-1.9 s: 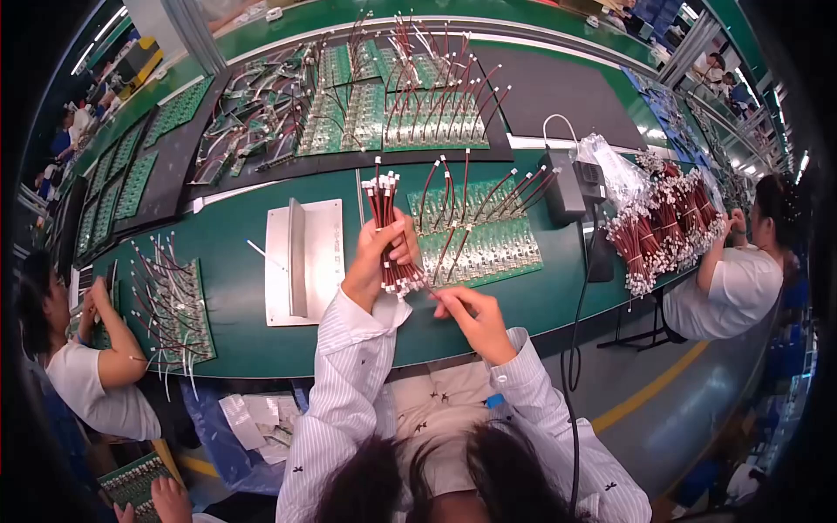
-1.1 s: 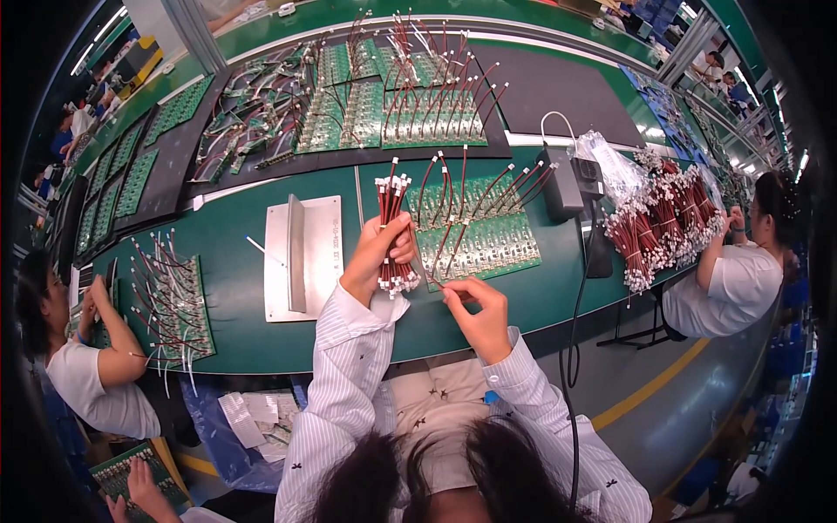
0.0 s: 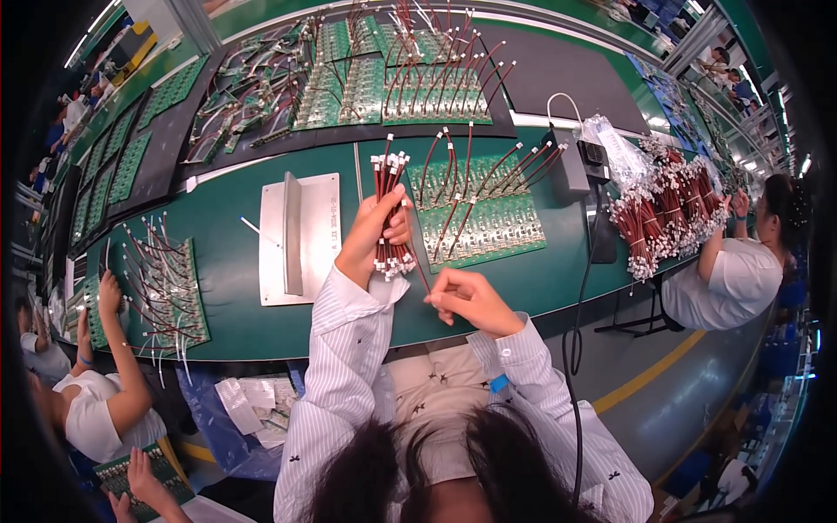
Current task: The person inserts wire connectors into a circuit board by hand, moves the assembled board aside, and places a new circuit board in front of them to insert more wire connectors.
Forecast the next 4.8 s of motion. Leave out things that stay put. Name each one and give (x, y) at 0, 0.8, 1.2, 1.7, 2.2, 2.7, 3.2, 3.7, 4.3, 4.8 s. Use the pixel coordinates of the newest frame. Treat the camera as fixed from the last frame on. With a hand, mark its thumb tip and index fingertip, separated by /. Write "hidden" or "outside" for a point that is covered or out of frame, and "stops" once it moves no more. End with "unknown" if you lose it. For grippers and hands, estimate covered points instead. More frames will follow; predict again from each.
bundle of red wires with white connectors: (391, 216) (385, 218) (384, 217) (383, 220) (382, 220) (387, 216) (423, 243) (429, 242) (434, 238) (430, 229)
red wire with white connectors: (417, 259) (492, 233) (485, 243) (481, 248) (474, 243) (468, 241) hidden hidden hidden (489, 226)
red wire with white connectors: hidden hidden hidden hidden hidden hidden hidden (485, 219) (506, 208) (450, 293)
left hand: (398, 190)/(404, 206) (395, 192)/(397, 207) (395, 192)/(397, 207) (392, 195)/(394, 207) (389, 197)/(393, 212) (391, 192)/(397, 207) (436, 242)/(425, 256) (429, 216)/(438, 251) (435, 241)/(461, 231) (439, 226)/(458, 211)
right hand: (434, 298)/(438, 304) (469, 256)/(472, 252) (469, 258)/(469, 256) (464, 263)/(466, 259) (462, 263)/(465, 256) (463, 262)/(465, 255) (468, 235)/(472, 201) (524, 210)/(520, 199) (487, 213)/(475, 208) (454, 279)/(448, 260)

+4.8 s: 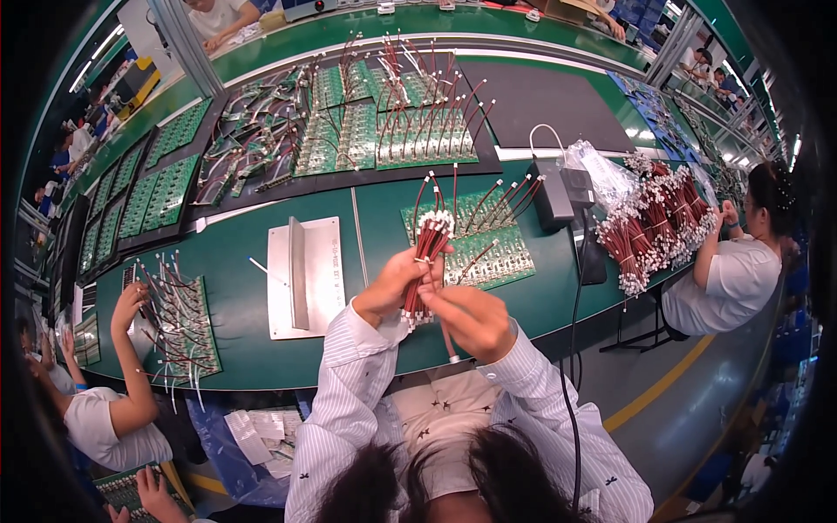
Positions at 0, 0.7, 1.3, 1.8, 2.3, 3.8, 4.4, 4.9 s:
bundle of red wires with white connectors: (424, 265) (402, 259) (396, 257) (386, 252) (383, 252) (424, 277) (421, 266) (424, 269)
red wire with white connectors: (443, 323) (445, 301) (427, 285) (524, 259) (491, 254) hidden hidden hidden
red wire with white connectors: hidden hidden hidden hidden hidden (445, 254) (458, 250) (477, 235)
left hand: (431, 262)/(449, 247) (415, 252)/(413, 254) (405, 245)/(403, 252) (394, 238)/(410, 228) (383, 232)/(404, 228) (427, 265)/(443, 276) (424, 252)/(427, 265) (432, 262)/(441, 271)
right hand: (447, 310)/(439, 293) (449, 296)/(443, 277) (443, 317)/(438, 314) (491, 283)/(490, 279) (476, 281)/(479, 278) (444, 263)/(455, 264) (486, 246)/(487, 240) (529, 210)/(521, 207)

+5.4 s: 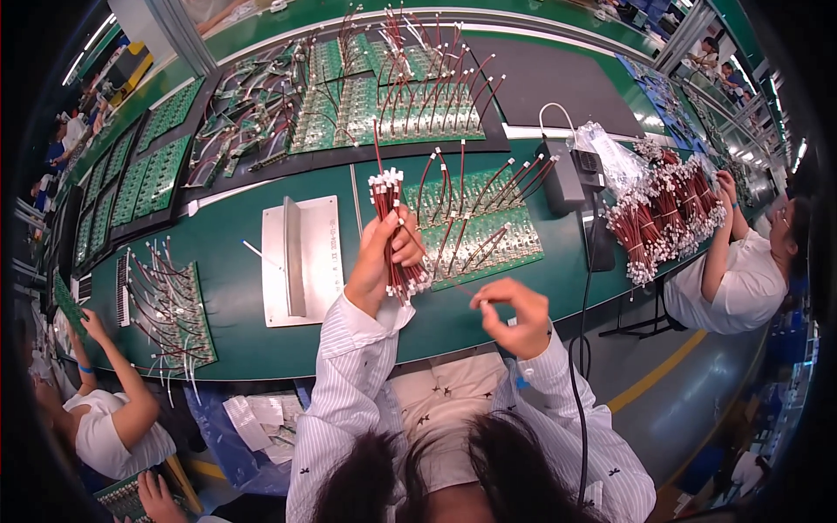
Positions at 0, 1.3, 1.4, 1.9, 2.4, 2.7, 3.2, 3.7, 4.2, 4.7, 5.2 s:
bundle of red wires with white connectors: (394, 235) (389, 237) (387, 237) (381, 237) (383, 235) (379, 236) (373, 238) (390, 245) (424, 269) (426, 267) (410, 247)
red wire with white connectors: (494, 302) (430, 277) (468, 307) (514, 232) (515, 230) (515, 229) (485, 256) (497, 253) hidden hidden hidden
red wire with white connectors: hidden hidden hidden hidden hidden hidden hidden hidden hidden (546, 214) (544, 269)
right hand: (487, 302)/(487, 295) (455, 311)/(454, 310) (468, 317)/(464, 317) (495, 260)/(500, 258) (496, 260)/(501, 258) (493, 261)/(499, 261) (481, 268)/(484, 259) (488, 271)/(489, 263) (473, 234)/(474, 218) (568, 208)/(542, 202) (534, 258)/(521, 243)

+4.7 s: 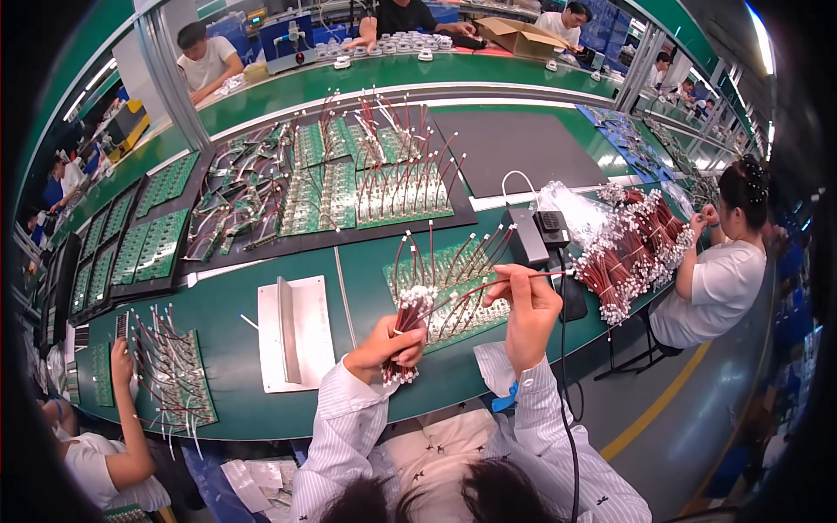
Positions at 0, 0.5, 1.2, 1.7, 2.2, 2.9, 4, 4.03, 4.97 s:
bundle of red wires with white connectors: (405, 335) (390, 318) (379, 317) (378, 313) (381, 310) (373, 309) stops
red wire with white connectors: (504, 278) (507, 326) (438, 347) (423, 326) (423, 334) (411, 336) (506, 297) (506, 299) (494, 303)
left hand: (423, 333)/(415, 343) (401, 312)/(416, 310) (389, 303)/(401, 306) (395, 301)/(395, 302) (398, 301)/(398, 303) (390, 295)/(389, 297) (376, 286)/(385, 290) stops
right hand: (522, 270)/(500, 269) (497, 318)/(485, 306) (439, 357)/(429, 336) (452, 350)/(441, 337) (445, 360)/(439, 357) (431, 367)/(425, 367) (487, 318)/(487, 315) stops

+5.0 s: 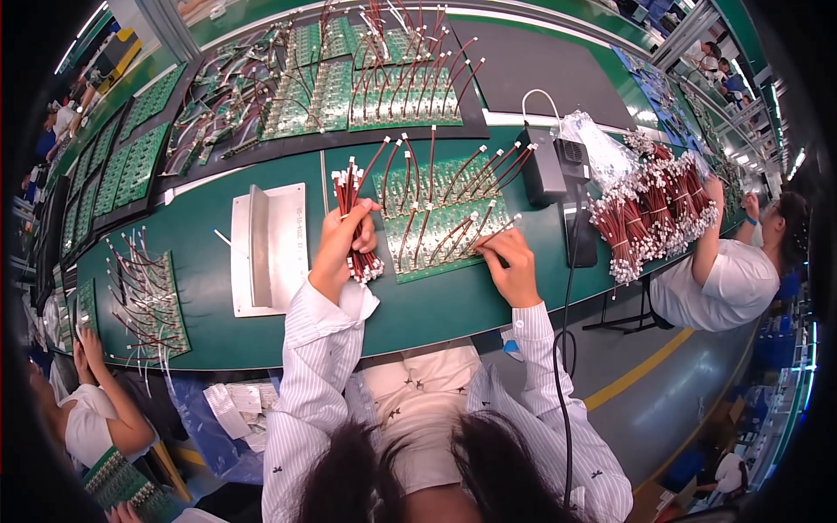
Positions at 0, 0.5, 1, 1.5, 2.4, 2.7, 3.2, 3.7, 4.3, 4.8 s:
bundle of red wires with white connectors: (354, 225) (354, 227) (354, 224) (355, 224) (357, 226) (358, 232) (379, 244) (360, 231) stops
red wire with white connectors: (497, 233) (488, 245) (485, 252) (501, 238) (492, 241) hidden hidden hidden hidden hidden
red wire with white connectors: hidden hidden hidden hidden hidden hidden (432, 222) (406, 235) (407, 247) (406, 246)
left hand: (366, 202)/(376, 209) (367, 203)/(375, 209) (367, 202)/(375, 208) (366, 201)/(376, 209) (365, 200)/(375, 210) (368, 213)/(375, 230) (387, 231)/(392, 251) (375, 210)/(395, 203) stops
right hand: (485, 250)/(482, 248) (483, 252)/(481, 250) (480, 256)/(479, 252) (484, 253)/(486, 251) (483, 254)/(484, 248) (486, 247)/(492, 238) (494, 217)/(472, 217) (458, 272)/(439, 259) (436, 285)/(426, 278) (440, 279)/(433, 269)

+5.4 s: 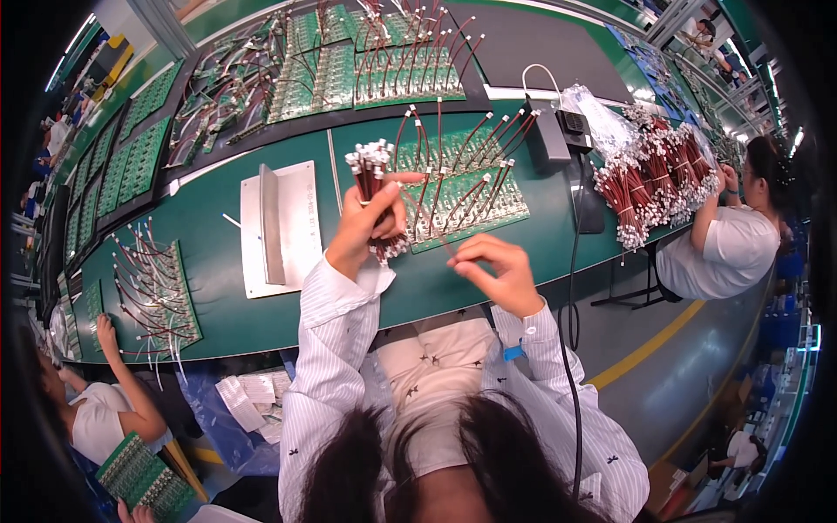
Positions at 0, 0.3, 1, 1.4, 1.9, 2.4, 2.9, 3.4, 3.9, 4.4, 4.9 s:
bundle of red wires with white connectors: (377, 203) (357, 195) (357, 194) (359, 196) (364, 198) (377, 206) (413, 226) (415, 224) (421, 223) (390, 207) (375, 201)
red wire with white connectors: (429, 225) (544, 199) (519, 203) (524, 205) (498, 236) (512, 228) hidden hidden hidden hidden hidden
red wire with white connectors: hidden hidden hidden hidden hidden hidden (434, 203) (454, 204) (481, 201) (465, 197) (446, 211)
left hand: (391, 184)/(414, 178) (366, 169)/(388, 163) (365, 169)/(388, 165) (367, 170)/(389, 167) (374, 174)/(394, 172) (386, 182)/(406, 192) (432, 222)/(425, 238) (431, 213)/(424, 236) (434, 219)/(428, 240) (406, 195)/(424, 192) (394, 189)/(402, 183)
right hand: (462, 266)/(460, 260) (518, 212)/(516, 208) (509, 217)/(508, 211) (507, 219)/(506, 213) (506, 226)/(503, 215) (506, 225)/(508, 213) (441, 206)/(448, 208) (480, 190)/(471, 206) (548, 171)/(527, 179) (537, 202)/(518, 198) (508, 222)/(492, 221)

